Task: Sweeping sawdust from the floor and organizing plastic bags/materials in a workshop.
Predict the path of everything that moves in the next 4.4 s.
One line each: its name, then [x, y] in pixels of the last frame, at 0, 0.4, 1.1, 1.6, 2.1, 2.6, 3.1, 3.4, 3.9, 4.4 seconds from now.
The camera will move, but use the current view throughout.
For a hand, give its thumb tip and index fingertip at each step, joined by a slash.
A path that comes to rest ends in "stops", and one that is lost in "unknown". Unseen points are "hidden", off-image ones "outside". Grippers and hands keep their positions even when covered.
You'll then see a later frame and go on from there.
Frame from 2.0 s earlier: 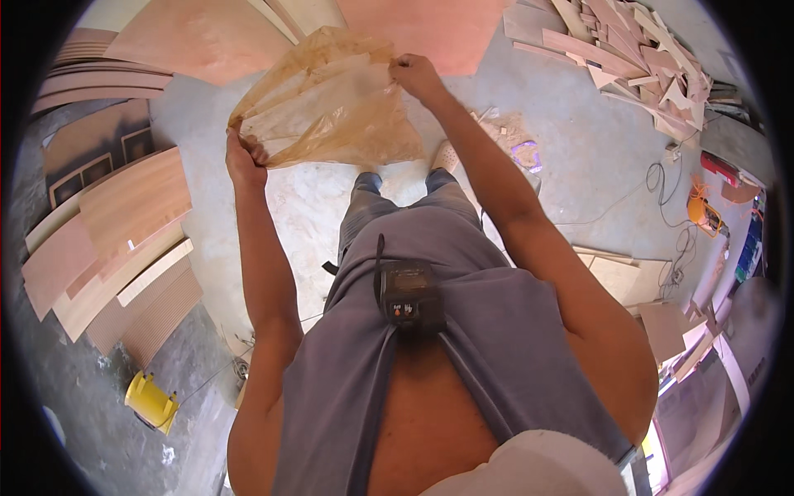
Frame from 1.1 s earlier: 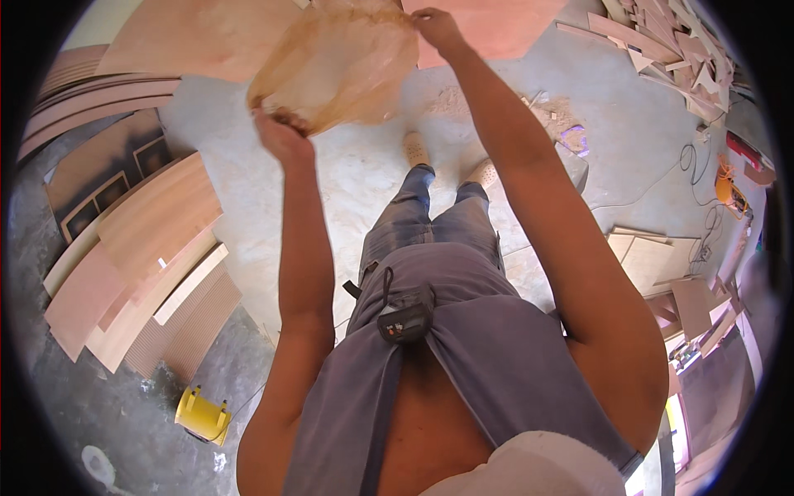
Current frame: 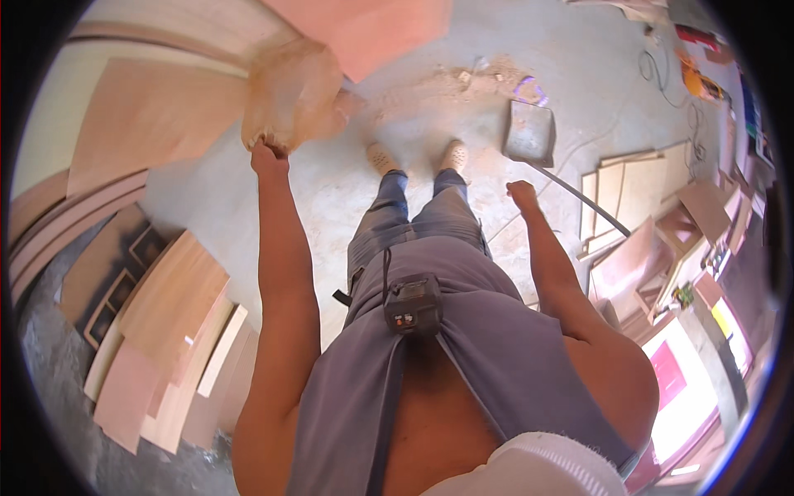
translucent brown plastic bag: [295, 93] [255, 132] [234, 181] [277, 113] [253, 112] [251, 103] [288, 78] stops
long-handled metal dustpan: [531, 139] [531, 139] [531, 139] [531, 139] [531, 139] [531, 139] [531, 139] [531, 139] [531, 139] [570, 157]
left hand: [256, 137]/[261, 135] [207, 166]/[215, 158] [191, 175]/[169, 172] [275, 132]/[277, 128] [209, 136]/[211, 130] [210, 114]/[214, 113] [226, 173]/[237, 170] [300, 200]/[296, 208] [307, 147]/[298, 145] [354, 190]/[338, 186]
right hand: [507, 191]/[508, 191] [459, 150]/[460, 145] [285, 140]/[285, 143] [325, 110]/[324, 111] [327, 76]/[325, 74] [300, 80]/[302, 81] [399, 144]/[404, 149] [516, 208]/[517, 215] [584, 203]/[591, 222] [598, 197]/[589, 203]

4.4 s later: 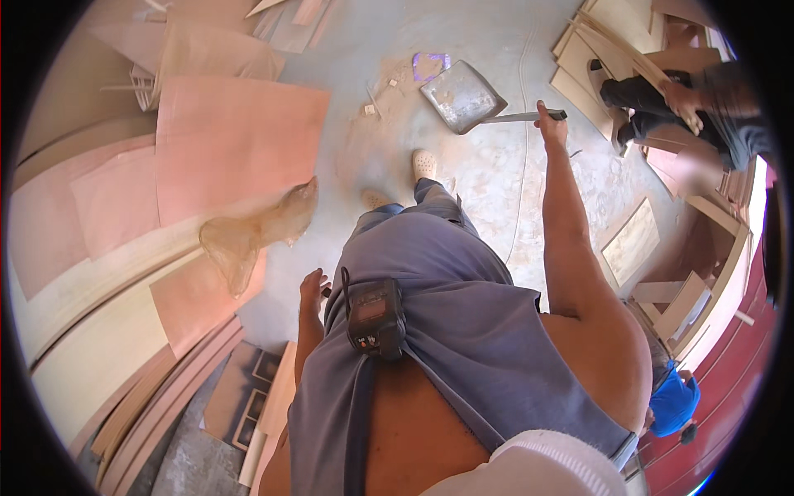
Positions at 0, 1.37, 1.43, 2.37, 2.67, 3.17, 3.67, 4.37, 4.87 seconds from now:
long-handled metal dustpan: [465, 99] [535, 110] [535, 110] hidden hidden hidden hidden hidden hidden
left hand: [320, 269]/[318, 269] [318, 106]/[317, 107] [327, 95]/[326, 98] outside outside outside outside outside outside
right hand: [537, 102]/[540, 115] [494, 170]/[493, 166] [512, 156]/[509, 155] outside/[560, 8] outside outside outside outside outside

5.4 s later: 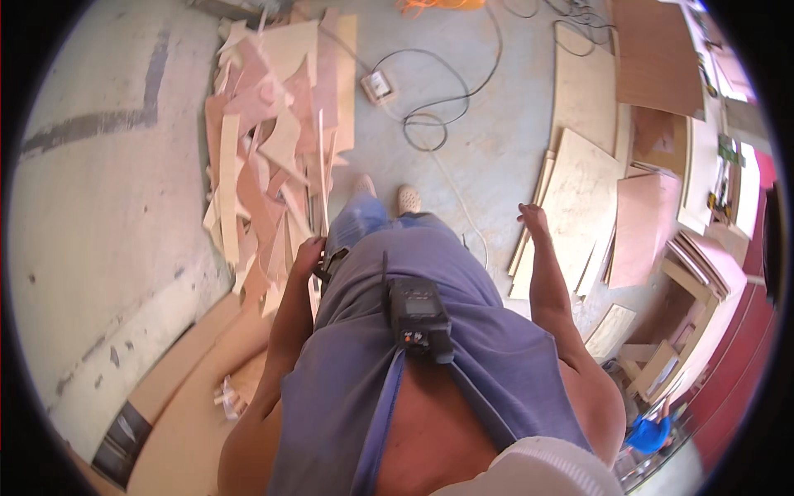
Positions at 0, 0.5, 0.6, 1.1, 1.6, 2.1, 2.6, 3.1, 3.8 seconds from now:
left hand: [324, 238]/[327, 241] [318, 166]/[318, 170] [329, 155]/[328, 160] [463, 41]/[450, 57] [476, 27]/[469, 32] outside outside outside outside
right hand: [520, 205]/[521, 209] [500, 229]/[500, 236] [502, 228]/[500, 236] [590, 157]/[585, 162] [591, 102]/[588, 108] [614, 49]/[612, 57] outside outside outside

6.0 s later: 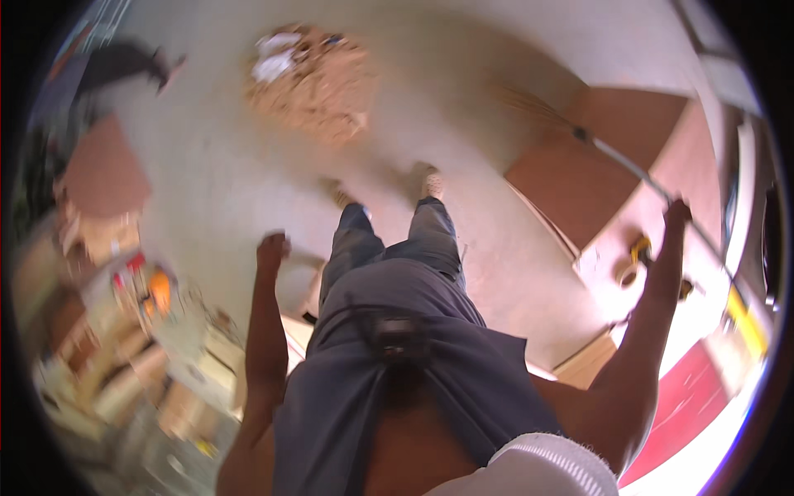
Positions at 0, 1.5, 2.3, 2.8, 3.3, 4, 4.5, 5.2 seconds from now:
straw broom with blue-tipped handle: [627, 164] [174, 174] [153, 271] [158, 316] [166, 330] [171, 351] [170, 356] [162, 347]
left hand: [292, 235]/[295, 232] [236, 296]/[243, 292] [197, 324]/[201, 321] [202, 331]/[204, 328] [208, 358]/[210, 356] [201, 358]/[202, 356] [194, 376]/[196, 374] [191, 375]/[192, 374]
right hand: [684, 207]/[692, 198] [180, 167]/[182, 159] [148, 262]/[146, 256] [155, 309]/[154, 304] [163, 327]/[162, 323] [166, 348]/[165, 343] [166, 356]/[164, 351] [161, 348]/[160, 344]

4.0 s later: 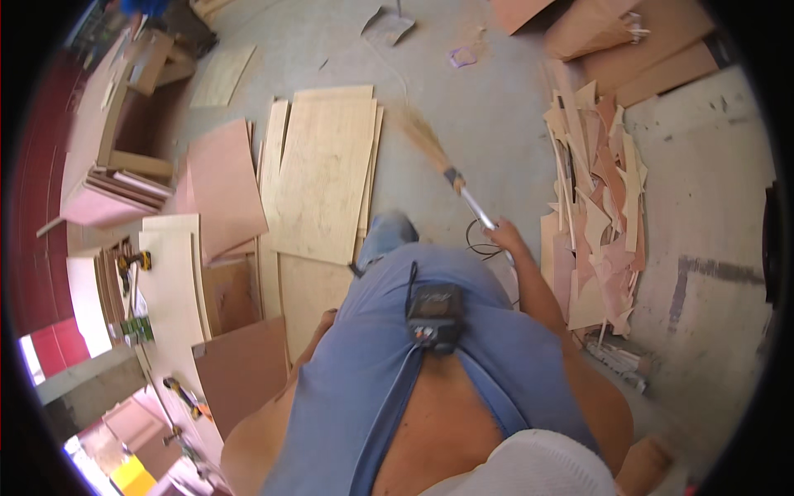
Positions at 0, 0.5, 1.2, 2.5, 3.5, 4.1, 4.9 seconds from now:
long-handled metal dustpan: [390, 25] [390, 25] [390, 25] [390, 23] outside outside outside
straw broom with blue-tipped handle: [471, 202] [486, 113] [534, 65] [471, 14] [418, 8] [402, 2] [376, 15]
left hand: [343, 304]/[344, 308] [364, 108]/[363, 116] [378, 98]/[376, 108] outside outside outside outside
right hand: [486, 231]/[496, 234] [502, 122]/[512, 132] [536, 62]/[543, 70] [486, 15]/[491, 24] [413, 3]/[412, 13] outside/[389, 7] [369, 12]/[363, 21]

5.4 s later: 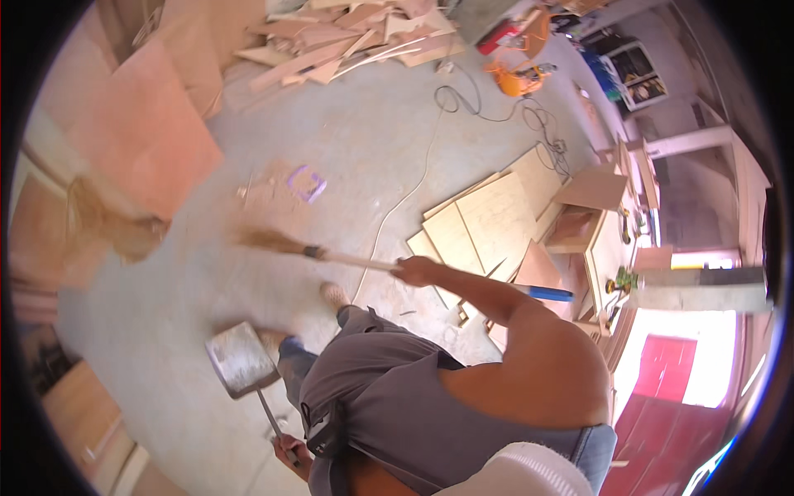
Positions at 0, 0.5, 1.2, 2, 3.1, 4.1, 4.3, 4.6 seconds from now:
long-handled metal dustpan: [243, 362] [186, 350] [184, 357] [186, 332] [192, 290] [218, 239] [227, 226] [228, 218]
straw broom with blue-tipped handle: [385, 265] [225, 312] [312, 279] [299, 302] [289, 270] [380, 229] [417, 224] [409, 221]
left hand: [273, 441]/[278, 445] [210, 418]/[212, 426] [207, 421]/[205, 430] [196, 398]/[194, 404] [188, 375]/[185, 380] [199, 283]/[195, 288] [207, 251]/[204, 253] [203, 257]/[201, 260]
right hand: [393, 274]/[400, 268] [214, 317]/[230, 310] [327, 301]/[341, 303] [312, 320]/[326, 326] [292, 276]/[306, 285] [391, 267]/[394, 238] [422, 251]/[425, 227] [416, 253]/[420, 231]

